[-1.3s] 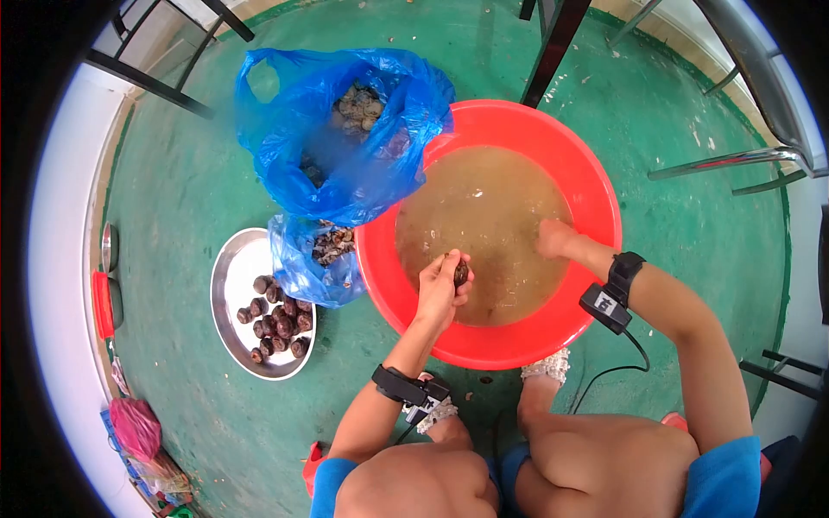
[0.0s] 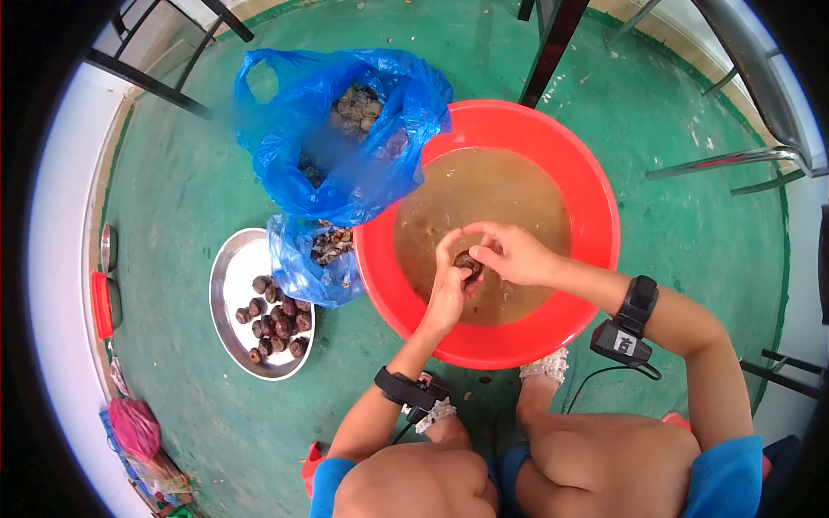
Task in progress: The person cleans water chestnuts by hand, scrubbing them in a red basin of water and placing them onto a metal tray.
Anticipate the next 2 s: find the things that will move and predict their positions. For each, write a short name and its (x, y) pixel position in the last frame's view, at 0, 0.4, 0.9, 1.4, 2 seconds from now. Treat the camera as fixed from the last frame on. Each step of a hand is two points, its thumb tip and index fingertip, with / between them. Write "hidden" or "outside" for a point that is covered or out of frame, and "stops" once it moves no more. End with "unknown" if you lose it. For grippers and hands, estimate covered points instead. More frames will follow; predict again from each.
right hand: (478, 252)/(471, 242) (473, 260)/(469, 261) (490, 239)/(491, 249) (469, 247)/(466, 244) (465, 245)/(465, 262)

